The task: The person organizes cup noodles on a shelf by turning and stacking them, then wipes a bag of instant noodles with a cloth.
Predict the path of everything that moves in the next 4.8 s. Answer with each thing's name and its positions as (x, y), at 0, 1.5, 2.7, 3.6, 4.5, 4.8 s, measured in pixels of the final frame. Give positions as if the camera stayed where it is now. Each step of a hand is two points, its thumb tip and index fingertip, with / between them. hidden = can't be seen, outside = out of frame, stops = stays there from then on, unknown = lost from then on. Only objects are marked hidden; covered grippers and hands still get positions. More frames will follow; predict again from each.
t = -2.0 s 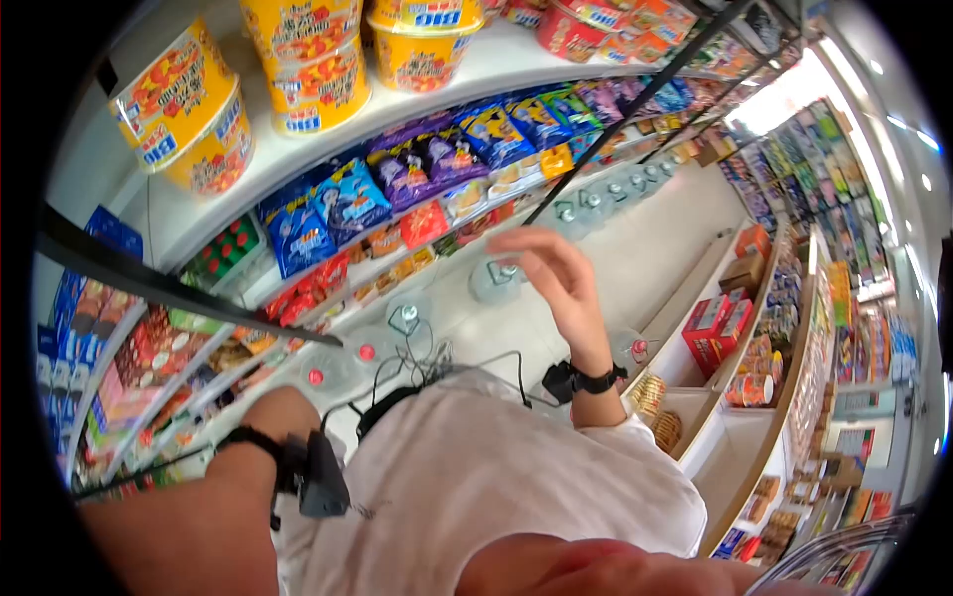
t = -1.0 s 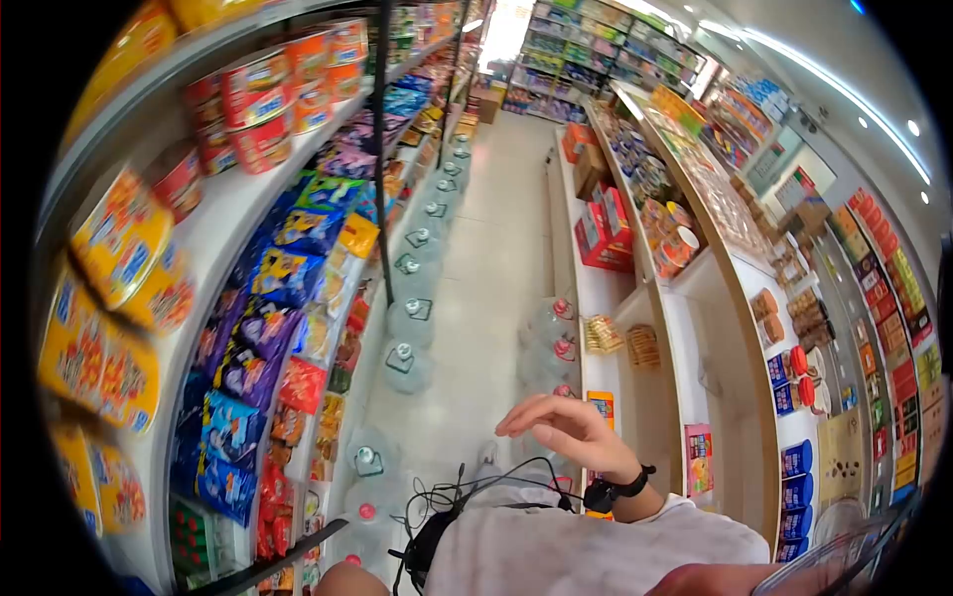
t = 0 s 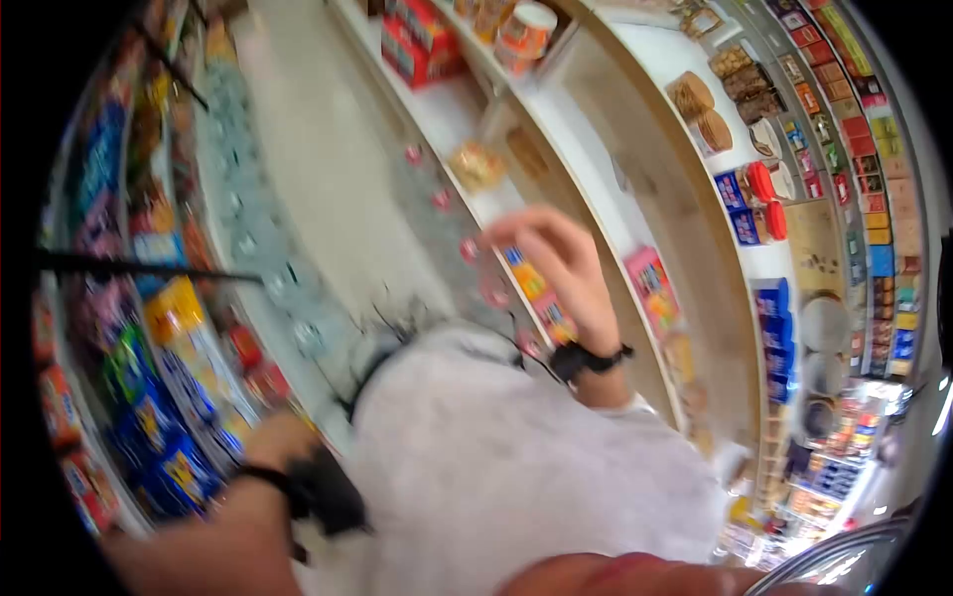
grey cleaning cloth: (622, 176) (625, 190) (236, 20) outside outside outside
right hand: (523, 237)/(501, 231) (611, 186)/(614, 187) (239, 8)/(231, 5) outside outside outside

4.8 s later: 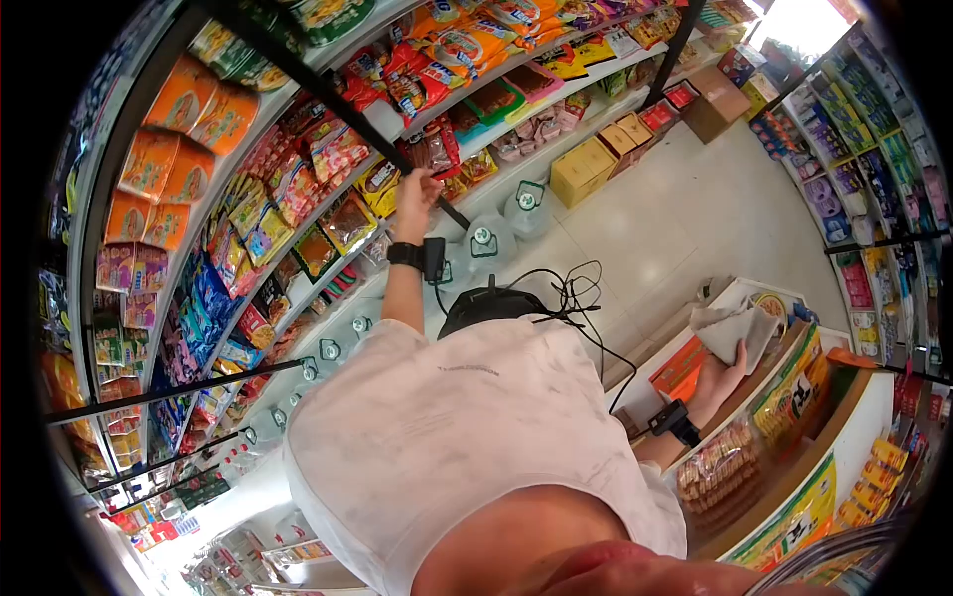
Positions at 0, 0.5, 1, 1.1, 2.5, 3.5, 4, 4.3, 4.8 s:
grey cleaning cloth: (733, 331) (790, 264) (801, 262) (805, 259) (802, 98) (850, 113) (866, 125) (872, 120) (861, 95)
left hand: (422, 167)/(430, 172) (723, 29)/(728, 39) outside/(718, 8) (703, 18)/(702, 26) (796, 100)/(794, 94) (847, 100)/(845, 107) (863, 112)/(861, 118) (874, 113)/(870, 118) (856, 91)/(854, 93)
right hand: (742, 340)/(741, 326) (800, 271)/(796, 263) (816, 269)/(809, 264) (817, 267)/(811, 263) (811, 104)/(811, 100) (859, 125)/(860, 122) (873, 139)/(877, 141) (876, 123)/(878, 127) (871, 103)/(868, 93)

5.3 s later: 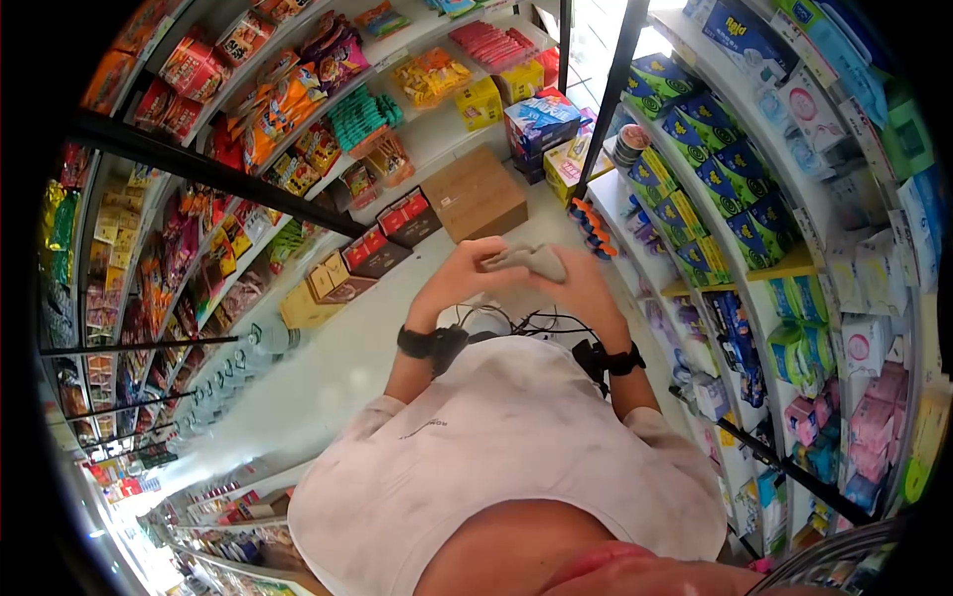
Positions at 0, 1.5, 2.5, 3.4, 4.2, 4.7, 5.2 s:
grey cleaning cloth: (529, 262) (370, 221) (557, 121) (549, 137) (544, 148) stops
left hand: (521, 270)/(521, 264) (296, 263)/(305, 258) (505, 58)/(488, 42) (499, 41)/(485, 32) (501, 46)/(492, 35) (488, 37)/(472, 33) (488, 36)/(473, 33)
right hand: (530, 279)/(537, 255) (381, 222)/(387, 217) (570, 113)/(566, 122) (563, 130)/(559, 140) (557, 144)/(553, 152) stops

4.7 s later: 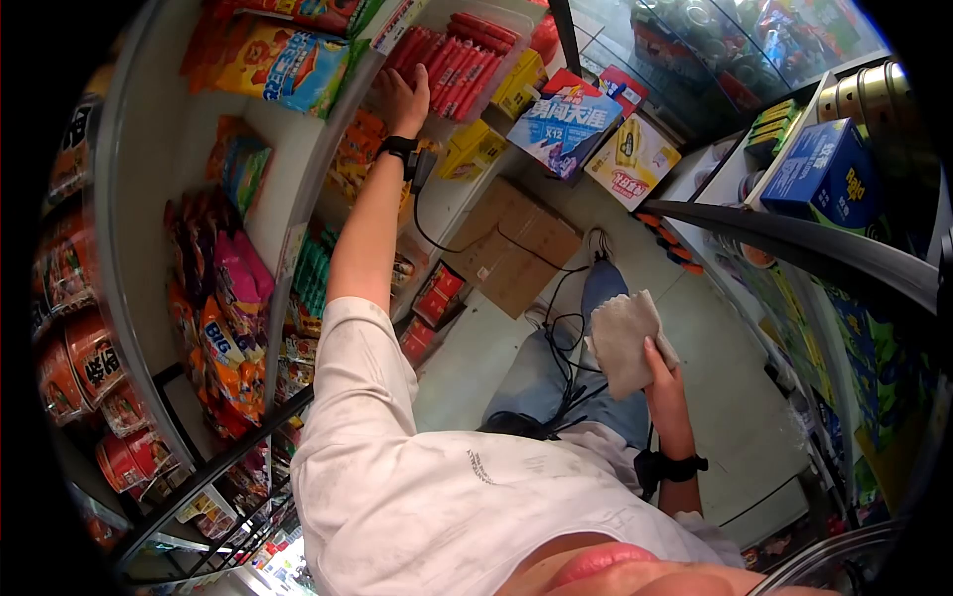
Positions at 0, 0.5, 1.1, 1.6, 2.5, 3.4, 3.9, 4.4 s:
grey cleaning cloth: (628, 340) (631, 342) (620, 337) (618, 334) (617, 329) (612, 328) (611, 331) (620, 367)
left hand: (422, 67)/(390, 66) (420, 69)/(391, 68) (415, 81)/(400, 74) (450, 98)/(432, 76) (442, 94)/(436, 89) (442, 107)/(434, 90) (456, 128)/(454, 118) (304, 333)/(320, 324)
right hand: (650, 341)/(639, 330) (654, 342)/(642, 332) (641, 336)/(631, 326) (638, 335)/(629, 326) (636, 329)/(629, 317) (630, 328)/(623, 316) (630, 329)/(621, 318) (649, 372)/(641, 338)

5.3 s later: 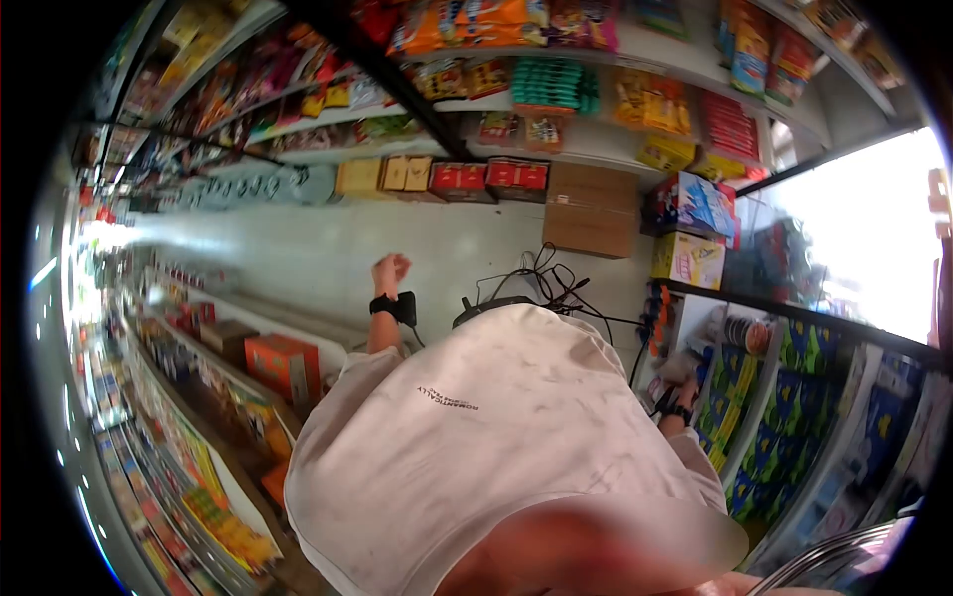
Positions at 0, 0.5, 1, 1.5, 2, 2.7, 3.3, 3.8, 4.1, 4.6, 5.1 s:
grey cleaning cloth: (676, 370) (660, 341) (573, 285) (479, 229) (380, 164) (332, 217) (225, 135) (194, 111) (203, 103) (198, 103) (175, 152)
orange instant noodle bag: hidden hidden hidden (218, 103) (218, 103) (218, 103) (218, 103) (218, 103) (218, 103) (209, 111) (192, 142)
left hand: (394, 252)/(400, 253) (382, 359)/(387, 359) (338, 367)/(345, 364) (330, 380)/(334, 375) (273, 320)/(281, 319) (214, 263)/(221, 262) (179, 165)/(184, 164) (186, 123)/(187, 115) (194, 130)/(197, 119) (182, 125)/(188, 121) (169, 138)/(178, 134)
right hand: (690, 367)/(682, 364) (682, 334)/(671, 333) (568, 270)/(561, 270) (474, 212)/(475, 211) (381, 151)/(380, 153) (332, 205)/(337, 206) (221, 132)/(233, 129) (192, 104)/(199, 99) (201, 91)/(205, 88) (192, 93)/(199, 85) (173, 145)/(182, 135)

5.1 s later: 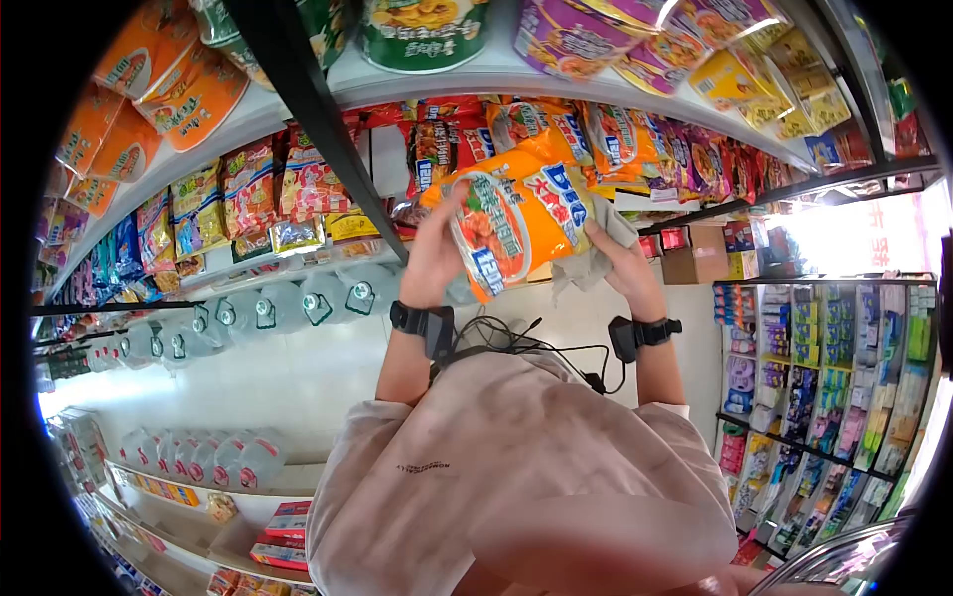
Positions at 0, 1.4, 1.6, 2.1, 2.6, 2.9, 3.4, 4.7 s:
grey cleaning cloth: (599, 246) (683, 364) (632, 392) (652, 429) (676, 436) (688, 420) (704, 417) (697, 446)
orange instant noodle bag: (514, 218) (575, 388) (543, 403) (558, 413) (587, 393) (598, 385) (651, 369) (613, 388)
left hand: (453, 187)/(482, 182) (614, 435)/(604, 389) (569, 448)/(561, 406) (563, 465)/(560, 431) (590, 447)/(592, 417) (600, 437)/(606, 405) (638, 465)/(635, 404) (620, 448)/(625, 411)
right hand: (591, 224)/(581, 200) (663, 377)/(674, 353) (618, 389)/(636, 378) (662, 419)/(643, 388) (678, 439)/(666, 415) (677, 424)/(686, 404) (725, 408)/(712, 378) (691, 448)/(685, 430)

